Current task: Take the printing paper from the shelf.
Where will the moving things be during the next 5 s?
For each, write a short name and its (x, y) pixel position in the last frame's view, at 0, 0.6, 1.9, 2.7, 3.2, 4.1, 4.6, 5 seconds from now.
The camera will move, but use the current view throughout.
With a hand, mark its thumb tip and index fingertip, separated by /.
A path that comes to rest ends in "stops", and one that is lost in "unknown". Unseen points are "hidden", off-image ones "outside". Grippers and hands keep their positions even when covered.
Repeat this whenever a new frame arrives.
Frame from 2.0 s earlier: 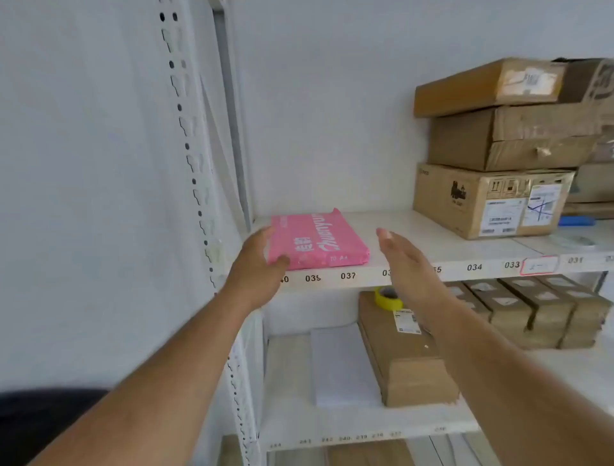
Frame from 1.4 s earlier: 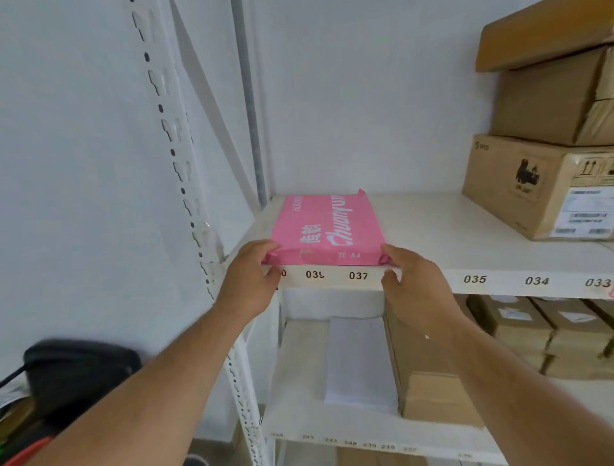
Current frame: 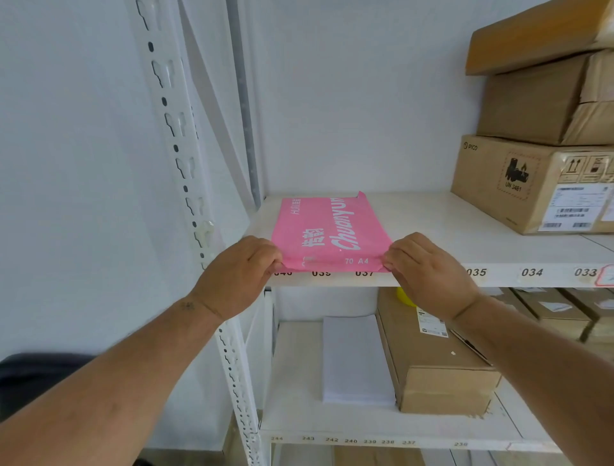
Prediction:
left hand: (278, 261)/(274, 261) (282, 253)/(276, 256) (306, 241)/(299, 223) (326, 254)/(322, 251) (327, 256)/(327, 251) (326, 255)/(327, 252) (329, 258)/(324, 257) (326, 255)/(317, 255)
right hand: (394, 261)/(389, 262) (390, 251)/(389, 259) (376, 261)/(396, 223) (340, 280)/(330, 271) (329, 273)/(330, 268) (331, 275)/(330, 269) (336, 267)/(328, 267) (338, 267)/(337, 260)

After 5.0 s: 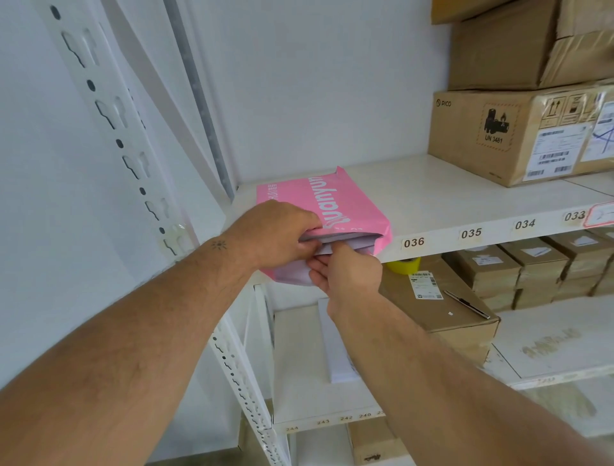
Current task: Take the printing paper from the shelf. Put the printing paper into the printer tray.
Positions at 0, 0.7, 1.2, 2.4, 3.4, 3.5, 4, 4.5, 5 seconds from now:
pink paper ream package: (323, 214) (329, 213) (335, 210) (315, 226) stops
stack of white printing paper sheets: (343, 247) (331, 268) (333, 272) (370, 369) outside outside (463, 279) (491, 327) outside
left hand: (317, 241)/(308, 243) (328, 241)/(319, 230) (310, 245)/(320, 232) (248, 244)/(242, 257) outside outside (383, 327)/(355, 261) (387, 293)/(396, 259) outside
right hand: (331, 251)/(329, 244) (347, 269)/(340, 276) (342, 259)/(342, 264) (419, 386)/(431, 397) outside outside (582, 402)/(499, 342) (596, 419)/(581, 356) outside

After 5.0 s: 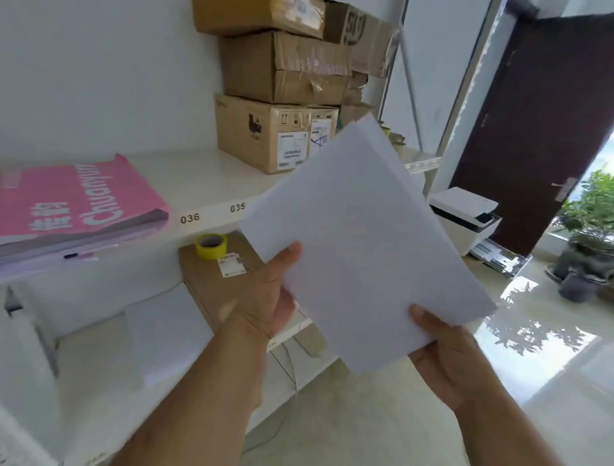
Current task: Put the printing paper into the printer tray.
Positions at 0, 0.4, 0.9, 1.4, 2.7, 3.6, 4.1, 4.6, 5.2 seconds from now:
stack of white printing paper sheets: (363, 248) (482, 289) (584, 273) (547, 233) (605, 226) (564, 206) (513, 200) (484, 202) (476, 203)
left hand: (310, 245)/(308, 228) (445, 253)/(442, 242) (551, 210)/(544, 207) (532, 241)/(522, 231) (589, 223)/(590, 225) (557, 206)/(553, 203) (507, 200)/(492, 196) (480, 202)/(466, 199) (473, 206)/(462, 206)
right hand: (414, 308)/(412, 279) (537, 319)/(522, 301) outside/(605, 302) (604, 271)/(594, 264) outside (579, 211)/(574, 213) (524, 201)/(521, 203) (493, 201)/(489, 203) (487, 198)/(483, 202)

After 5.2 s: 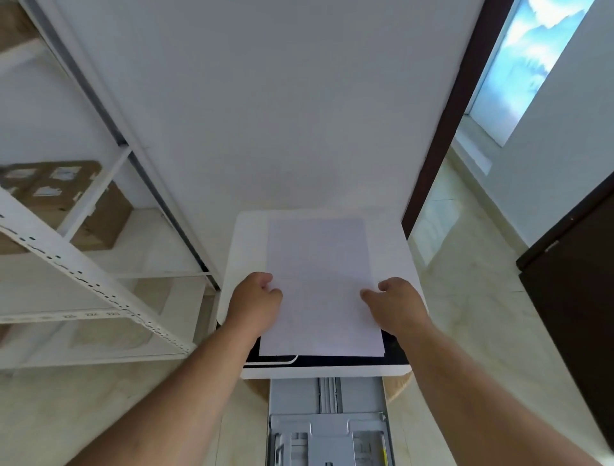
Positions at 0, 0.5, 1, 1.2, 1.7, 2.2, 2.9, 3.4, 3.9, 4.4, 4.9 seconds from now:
stack of white printing paper sheets: (319, 284) (321, 284) (323, 271) (317, 269) (318, 201) (312, 226) (305, 228) (305, 230) (307, 227) (305, 229) (313, 260)
left hand: (274, 291)/(268, 275) (270, 295)/(272, 279) (276, 267)/(257, 263) (275, 256)/(279, 251) (263, 212)/(250, 183) (274, 220)/(256, 197) (255, 189)/(245, 175) (217, 155)/(238, 156) (260, 233)/(258, 215) (273, 254)/(270, 238) (277, 278)/(280, 267)
right hand: (368, 288)/(381, 287) (365, 293)/(366, 296) (363, 292)/(358, 285) (363, 285)/(358, 275) (359, 237)/(358, 221) (346, 235)/(363, 208) (353, 230)/(359, 203) (351, 230)/(355, 205) (348, 236)/(352, 215) (342, 253)/(345, 233) (362, 281)/(359, 267)

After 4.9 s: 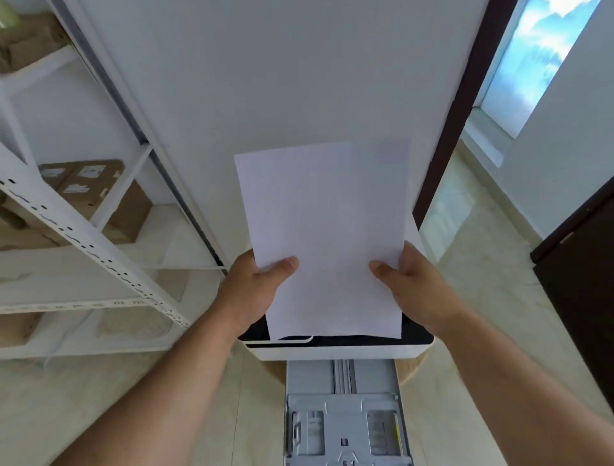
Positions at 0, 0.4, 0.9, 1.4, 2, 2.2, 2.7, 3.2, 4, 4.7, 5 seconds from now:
stack of white printing paper sheets: (328, 242) (323, 308) outside (354, 465) (347, 447) (346, 444) (345, 431) (344, 422) (347, 418) (346, 412) (346, 408)
left hand: (295, 258)/(297, 249) (288, 320)/(292, 318) outside/(325, 460) (316, 460)/(320, 460) outside outside outside outside outside outside/(301, 465) outside/(301, 461)
right hand: (374, 261)/(372, 248) (399, 388)/(393, 380) outside outside outside outside outside outside outside outside outside

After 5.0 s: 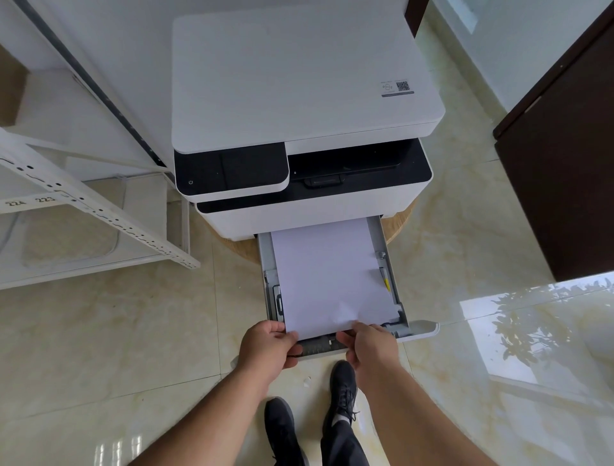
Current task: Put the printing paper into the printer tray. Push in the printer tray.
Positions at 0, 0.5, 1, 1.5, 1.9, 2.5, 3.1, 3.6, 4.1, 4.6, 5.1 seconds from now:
left hand: (294, 333)/(289, 327) (294, 335)/(286, 332) (329, 378)/(335, 338) (313, 370)/(325, 350) (327, 347)/(320, 333) (304, 371)/(284, 362) (279, 314)/(271, 307) (280, 300)/(277, 308) (282, 300)/(277, 310) (304, 358)/(266, 326) (284, 378)/(267, 341)
right hand: (355, 330)/(354, 328) (366, 335)/(358, 333) (358, 370)/(352, 347) (361, 362)/(354, 354) (361, 365)/(352, 352) (365, 364)/(355, 342) (386, 321)/(386, 313) (390, 283)/(390, 298) (393, 283)/(393, 298) (391, 323)/(402, 293) (396, 337)/(402, 301)

